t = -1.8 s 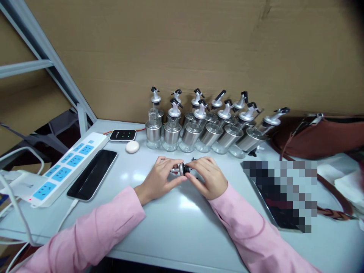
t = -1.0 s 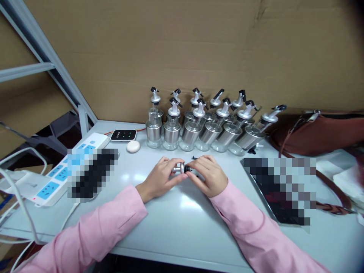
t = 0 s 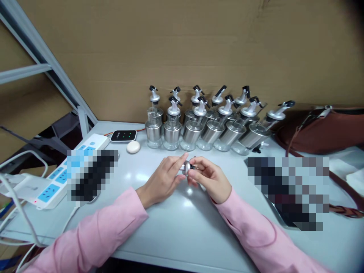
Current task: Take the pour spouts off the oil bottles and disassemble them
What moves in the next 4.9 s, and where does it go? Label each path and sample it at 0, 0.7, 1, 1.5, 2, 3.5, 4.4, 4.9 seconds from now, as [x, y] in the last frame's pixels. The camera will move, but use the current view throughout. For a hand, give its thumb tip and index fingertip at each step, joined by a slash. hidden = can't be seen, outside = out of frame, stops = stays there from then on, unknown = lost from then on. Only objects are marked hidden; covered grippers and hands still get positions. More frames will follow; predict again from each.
silver pour spout: [185, 168] [185, 176] [185, 178] [184, 183] [186, 173] [180, 175] [171, 159] [170, 159]
black ribbed stopper: [192, 168] [192, 178] [191, 180] [191, 187] [194, 174] [186, 177] [175, 191] [172, 192]
left hand: [185, 177]/[190, 154] [186, 180]/[176, 172] [185, 181]/[177, 172] [183, 185]/[175, 174] [185, 177]/[178, 171] [177, 169]/[170, 176] [169, 160]/[168, 160] [170, 160]/[169, 155]
right hand: [186, 171]/[188, 165] [189, 172]/[194, 176] [186, 178]/[198, 179] [189, 188]/[196, 200] [189, 177]/[194, 174] [193, 179]/[189, 187] [176, 193]/[170, 183] [206, 179]/[195, 175]

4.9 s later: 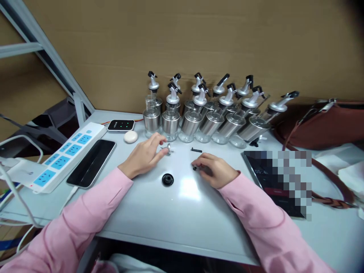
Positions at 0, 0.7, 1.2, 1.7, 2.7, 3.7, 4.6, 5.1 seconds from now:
black ribbed stopper: [168, 180] [166, 169] [167, 172] [168, 175] [168, 176] [168, 179] [165, 175] [165, 175]
glass oil bottle with steel sleeve: [171, 124] [171, 124] [171, 124] [171, 124] [171, 124] [171, 124] [171, 123] [180, 123]
silver pour spout: [173, 96] [173, 96] [173, 96] [173, 96] [173, 96] [173, 96] [172, 96] [181, 95]
left hand: [167, 149]/[167, 144] [176, 171]/[169, 170] [177, 167]/[171, 170] [179, 162]/[170, 170] [177, 163]/[169, 172] [177, 165]/[170, 173] [175, 112]/[167, 90] [201, 113]/[183, 90]
right hand: [202, 169]/[191, 165] [205, 172]/[191, 168] [207, 170]/[193, 165] [213, 161]/[207, 160] [226, 163]/[216, 163] [224, 136]/[235, 121] [226, 138]/[232, 125] [212, 157]/[250, 137]

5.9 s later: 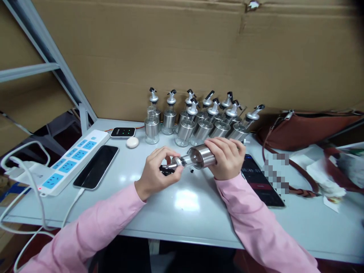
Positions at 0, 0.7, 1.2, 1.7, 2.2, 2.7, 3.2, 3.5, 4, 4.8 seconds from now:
glass oil bottle with steel sleeve: [204, 157] [209, 157] [212, 155] [210, 155] [216, 142] [167, 126] [166, 130] stops
silver pour spout: [175, 163] [177, 166] [179, 167] [178, 162] [161, 152] [172, 169] [174, 167] [173, 168] [177, 165] [174, 163]
black ribbed stopper: hidden [183, 165] [186, 167] [184, 161] [168, 150] [179, 169] [180, 167] hidden hidden [167, 170]
black spout lever: [167, 167] hidden hidden hidden hidden hidden [166, 170] [175, 168] [182, 159] [197, 147]
small black spout cap: [163, 170] hidden hidden hidden hidden hidden hidden hidden [186, 152] [182, 153]
left hand: [181, 165]/[179, 160] [176, 162]/[167, 175] [182, 159]/[170, 173] [179, 154]/[167, 172] [164, 156]/[157, 164] [172, 170]/[161, 173] [170, 166]/[164, 172] [181, 170]/[177, 165] [174, 169]/[180, 164] [171, 168]/[175, 165]
right hand: [208, 150]/[204, 142] [215, 148]/[212, 143] [222, 149]/[217, 141] [216, 145]/[216, 140] [196, 151]/[217, 133] [163, 136]/[171, 118] [174, 136]/[171, 131] [179, 170]/[174, 167] [178, 164]/[183, 152] [200, 143]/[200, 146]

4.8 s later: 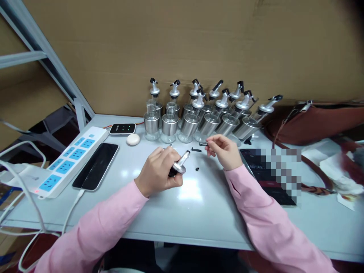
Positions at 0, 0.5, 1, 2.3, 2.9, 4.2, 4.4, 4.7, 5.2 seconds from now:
silver pour spout: [180, 164] [183, 161] [178, 155] [179, 155] [180, 160] [187, 165] [185, 165] [165, 147] [167, 153]
black ribbed stopper: [172, 171] [175, 166] hidden hidden hidden [191, 167] [190, 167] [194, 165] [183, 182]
black spout lever: [203, 143] [196, 149] [196, 149] [195, 151] hidden [197, 150] stops
small black spout cap: [188, 152] [193, 152] [196, 154] [201, 168] stops
left hand: [177, 168]/[181, 165] [178, 166]/[184, 161] [171, 159]/[181, 153] [173, 160]/[181, 152] [182, 163]/[183, 157] [186, 161]/[174, 163] [184, 160]/[173, 164] [157, 140]/[157, 155] [165, 156]/[163, 155]
right hand: [207, 139]/[206, 142] [198, 151]/[193, 149] [199, 153]/[199, 163] [200, 151]/[197, 153] [193, 158]/[191, 155] [190, 163]/[195, 166] [185, 169]/[198, 170] [200, 168]/[200, 176] [187, 187]/[180, 182]

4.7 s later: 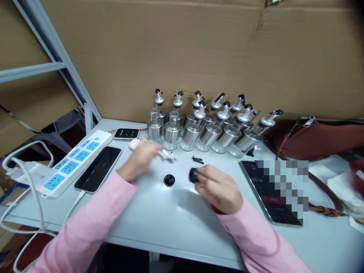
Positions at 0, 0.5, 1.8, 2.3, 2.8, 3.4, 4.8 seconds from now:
silver pour spout: [166, 155] [168, 161] stops
black ribbed stopper: [193, 175] [183, 191] [176, 192] stops
glass oil bottle with steel sleeve: [191, 134] [191, 134] [190, 135] [225, 160] [228, 159] hidden [192, 135]
silver pour spout: [200, 112] [200, 112] [196, 114] [221, 149] [204, 175] [179, 178] [174, 168]
black spout lever: hidden hidden [197, 107] [212, 141] hidden hidden [180, 161]
small black spout cap: hidden hidden hidden hidden [183, 177] [161, 188] [180, 156]
left hand: [159, 148]/[158, 162] [166, 163]/[164, 162] [170, 151]/[172, 142] [186, 164]/[181, 158] [200, 175]/[189, 186] [178, 178]/[178, 186] [177, 166]/[173, 168]
right hand: [200, 179]/[199, 186] [186, 197]/[180, 191] [189, 129]/[194, 124] [212, 157]/[223, 143] [209, 165]/[208, 155] unknown

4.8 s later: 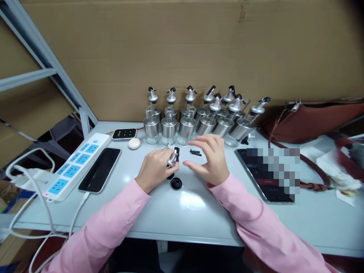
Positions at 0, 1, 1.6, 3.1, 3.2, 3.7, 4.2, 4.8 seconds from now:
silver pour spout: [172, 160] [181, 170] [181, 177] [178, 160] [179, 160] [183, 164] [179, 162] [179, 162]
black spout lever: [177, 154] [186, 161] [202, 161] [194, 152] stops
small black spout cap: [177, 149] [184, 160] [189, 168] [184, 157] [185, 158] [190, 163] [197, 157] [196, 167]
left hand: [176, 159]/[172, 161] [183, 170]/[179, 175] [181, 173]/[180, 179] [182, 160]/[181, 159] [183, 161]/[181, 160] [187, 165]/[184, 166] [184, 163]/[182, 162] [183, 162]/[182, 162]
right hand: [183, 157]/[189, 143] [185, 164]/[185, 163] [206, 152]/[200, 165] [194, 150]/[193, 151] [191, 153]/[189, 155] [190, 157]/[192, 169] [195, 158]/[197, 159] [198, 164]/[197, 165]

